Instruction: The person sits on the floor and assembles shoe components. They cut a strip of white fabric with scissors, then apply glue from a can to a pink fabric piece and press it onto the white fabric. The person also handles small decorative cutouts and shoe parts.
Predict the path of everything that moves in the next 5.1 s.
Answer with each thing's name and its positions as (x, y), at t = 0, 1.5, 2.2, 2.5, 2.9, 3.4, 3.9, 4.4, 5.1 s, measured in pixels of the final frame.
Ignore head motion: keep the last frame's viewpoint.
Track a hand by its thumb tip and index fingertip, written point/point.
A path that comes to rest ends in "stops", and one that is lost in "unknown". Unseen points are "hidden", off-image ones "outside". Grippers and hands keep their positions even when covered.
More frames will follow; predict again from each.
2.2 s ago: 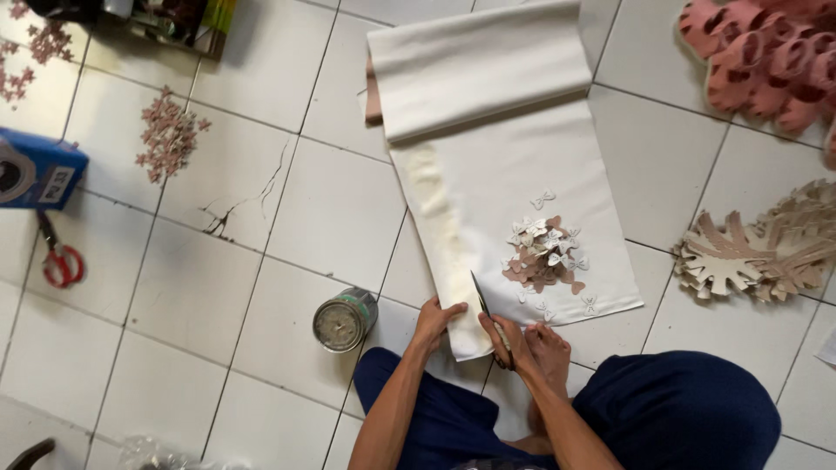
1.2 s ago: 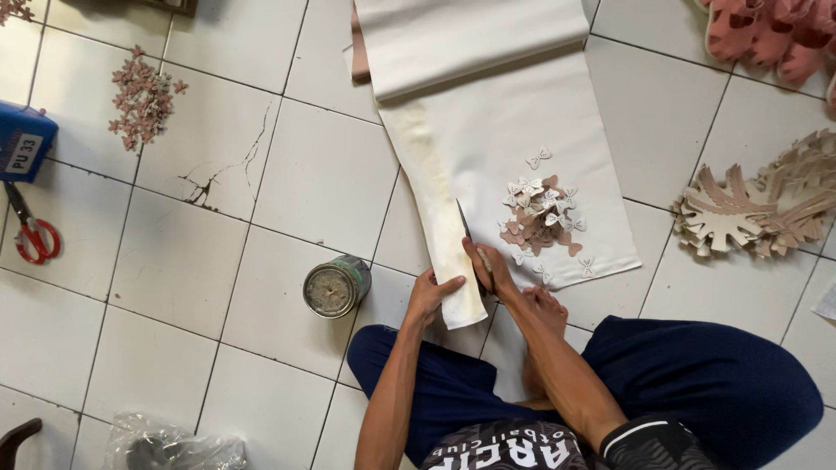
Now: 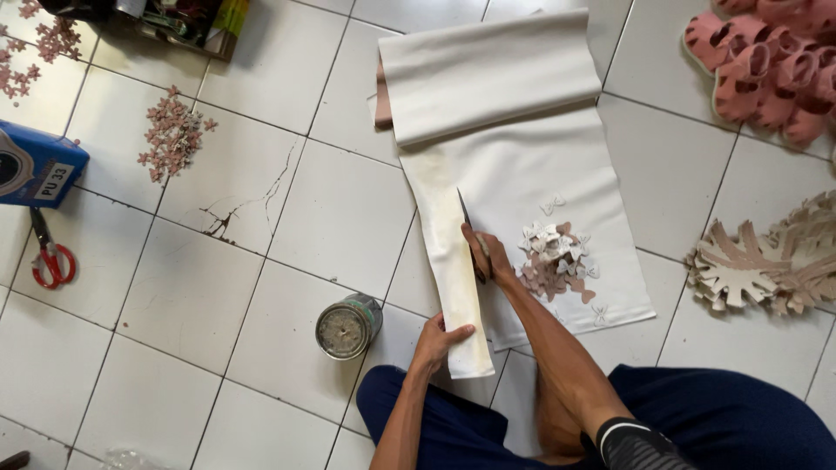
large black metal scissors: (470, 235) (462, 201) (483, 126) (499, 151) (459, 168) (466, 120) (503, 178) (491, 213) (470, 198)
left hand: (473, 328)/(466, 316) (450, 284)/(412, 260) (437, 178)/(427, 180) (446, 209)/(447, 206) (454, 200)/(448, 194) (451, 202)/(447, 193) (440, 197)/(434, 192) (425, 181)/(430, 187) (441, 190)/(434, 186)
right hand: (464, 225)/(471, 254) (455, 193)/(463, 220) (483, 134)/(487, 110) (501, 168)/(502, 154) (467, 171)/(461, 157) (465, 130)/(465, 122) (505, 182)/(522, 190) (497, 211)/(494, 232) (475, 196)/(471, 223)

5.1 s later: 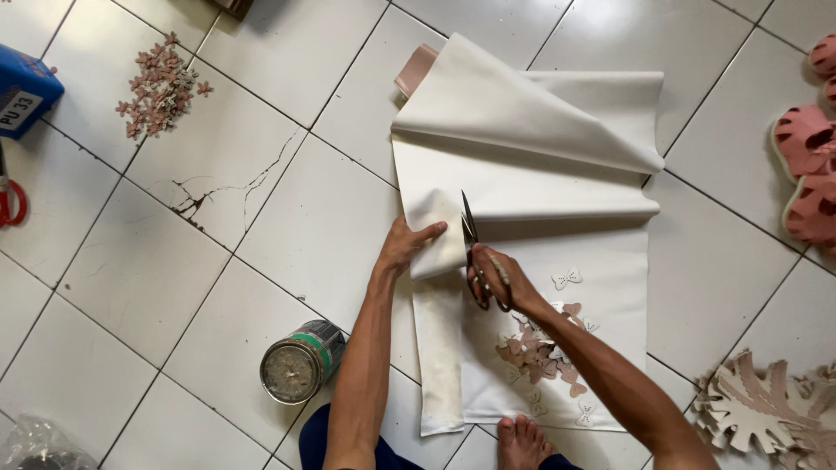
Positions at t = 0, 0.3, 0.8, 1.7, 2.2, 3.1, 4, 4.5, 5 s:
large black metal scissors: (475, 245) (468, 238) (472, 235) (473, 233) (491, 215) (474, 205) (444, 211) (440, 213) (446, 187)
large white fabric sheet: (536, 235) (535, 234) (534, 233) (535, 233) (536, 241) (528, 232) (523, 232) (519, 232) (514, 260)
left hand: (446, 227)/(439, 217) (446, 225)/(442, 208) (450, 222)/(447, 206) (452, 225)/(447, 201) (439, 230)/(431, 205) (431, 233)/(427, 214) (426, 239)/(422, 229) stops
right hand: (481, 247)/(470, 270) (469, 238)/(461, 263) (477, 235)/(468, 263) (475, 237)/(462, 259) (496, 219)/(490, 226) (482, 219)/(477, 216) (452, 225)/(442, 219) (447, 227)/(441, 219) (438, 213)/(438, 195)

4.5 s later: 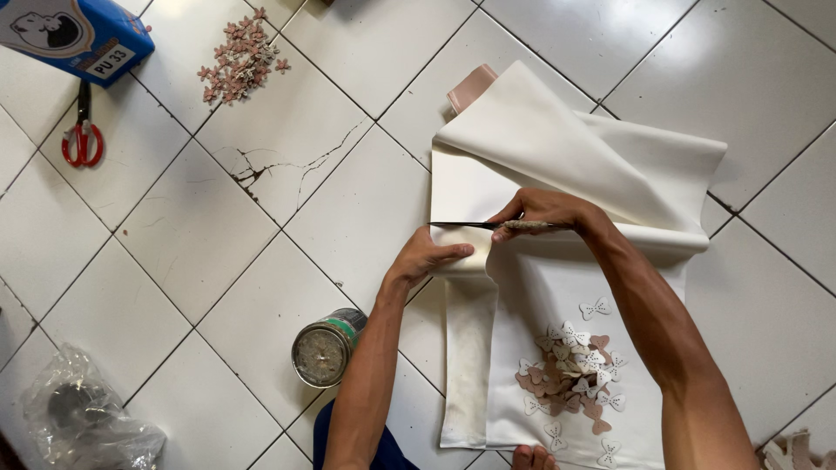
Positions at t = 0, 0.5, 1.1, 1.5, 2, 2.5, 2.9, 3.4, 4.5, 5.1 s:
large black metal scissors: (496, 226) (512, 202) (561, 273) (597, 311) (753, 281) (712, 365) (677, 408) (684, 427) stops
large white fabric sheet: (572, 258) (566, 284) stops
fabric strip, white on one side and pink on the other: (468, 326) (469, 331) (476, 359) (506, 372) (555, 311) (503, 304) (481, 319) (469, 330) (469, 330) (485, 362)
pile of pink and white bow cutouts: (570, 372) (570, 372) (570, 372) (570, 372) (570, 372) (570, 372) (570, 372) (562, 379) (572, 401) outside
left hand: (470, 250)/(467, 234) (473, 244)/(468, 233) (437, 263)/(474, 259) (485, 337)/(481, 285) (451, 377)/(443, 351) (382, 333)/(375, 324) (351, 343)/(342, 327) (457, 364)/(447, 343) (531, 386)/(538, 368) (422, 338)/(421, 319)
right hand: (498, 241)/(490, 231) (493, 225)/(494, 207) (519, 271)/(523, 242) (534, 278)/(545, 249) (694, 246)/(712, 237) (681, 343)/(714, 351) (649, 396)/(682, 395) (549, 320)/(593, 278) (533, 390)/(564, 358) outside

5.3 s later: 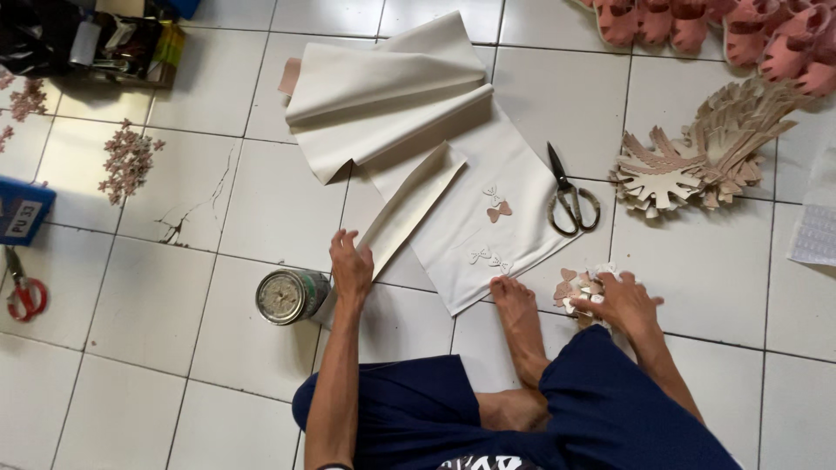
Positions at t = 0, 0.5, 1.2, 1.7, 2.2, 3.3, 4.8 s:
large white fabric sheet: (425, 141) (423, 137) (413, 178) (395, 184) (358, 173) stops
fabric strip, white on one side and pink on the other: (402, 219) (402, 219) (402, 219) (402, 219) (402, 219) (434, 159) (436, 249)
pile of pink and white bow cutouts: (585, 292) (611, 289) stops
left hand: (365, 249)/(353, 232) (394, 157)/(388, 121) (342, 199)/(330, 190) (332, 190)/(283, 150) (211, 215)/(202, 227) (338, 202)/(335, 198) (321, 209)/(316, 214)
right hand: (576, 307)/(601, 282) (487, 220)/(491, 190) (542, 274)/(544, 272) (510, 257)/(526, 231) (528, 180)/(550, 150) (554, 160)/(562, 144) (531, 246)/(540, 257)

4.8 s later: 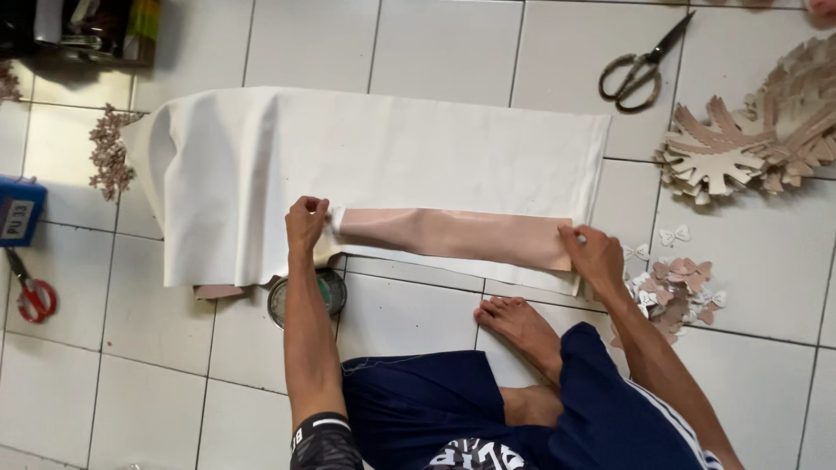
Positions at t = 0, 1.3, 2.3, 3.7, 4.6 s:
large white fabric sheet: (372, 176) (382, 153) (383, 146) (352, 211) (357, 219)
fabric strip, white on one side and pink on the other: (455, 236) (481, 200) (458, 198) stops
green and silver glue can: (306, 299) (306, 299) (306, 299) (495, 258) (541, 251)
left hand: (329, 198)/(324, 202) (340, 227)/(316, 216) (349, 216)/(312, 204) (387, 277)/(353, 261) (222, 374)/(206, 381)
right hand: (559, 233)/(567, 243) (595, 150)/(607, 145) (594, 183)/(627, 157) (502, 277)/(498, 216) (571, 243)/(540, 207)

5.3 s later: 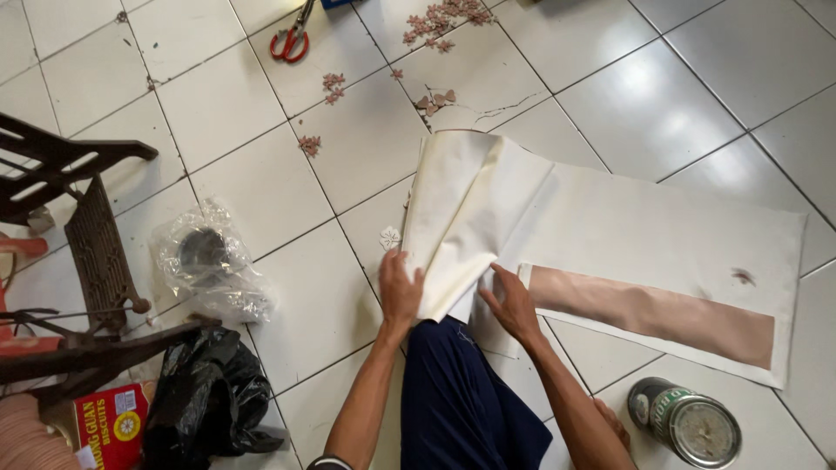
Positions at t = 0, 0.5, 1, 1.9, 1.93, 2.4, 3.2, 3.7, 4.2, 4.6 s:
large white fabric sheet: (581, 242) (587, 243) (636, 254) (565, 233) (564, 232) (606, 258) (605, 241) (600, 232) stops
left hand: (420, 270)/(404, 253) (397, 230)/(388, 224) (446, 216)/(424, 185) (453, 224)/(439, 205) (459, 230)/(447, 213) (417, 225)/(401, 216) (391, 223)/(373, 215) (398, 220)/(383, 213) (411, 205)/(407, 196) (433, 132)/(434, 112)
right hand: (480, 290)/(494, 262) (478, 261)/(486, 261) (553, 284)/(551, 276) (702, 268)/(734, 265) (725, 272)/(764, 271) (828, 325)/outside (535, 109)/(531, 108) (451, 178)/(459, 162) (421, 219)/(421, 185) (425, 202)/(424, 184)

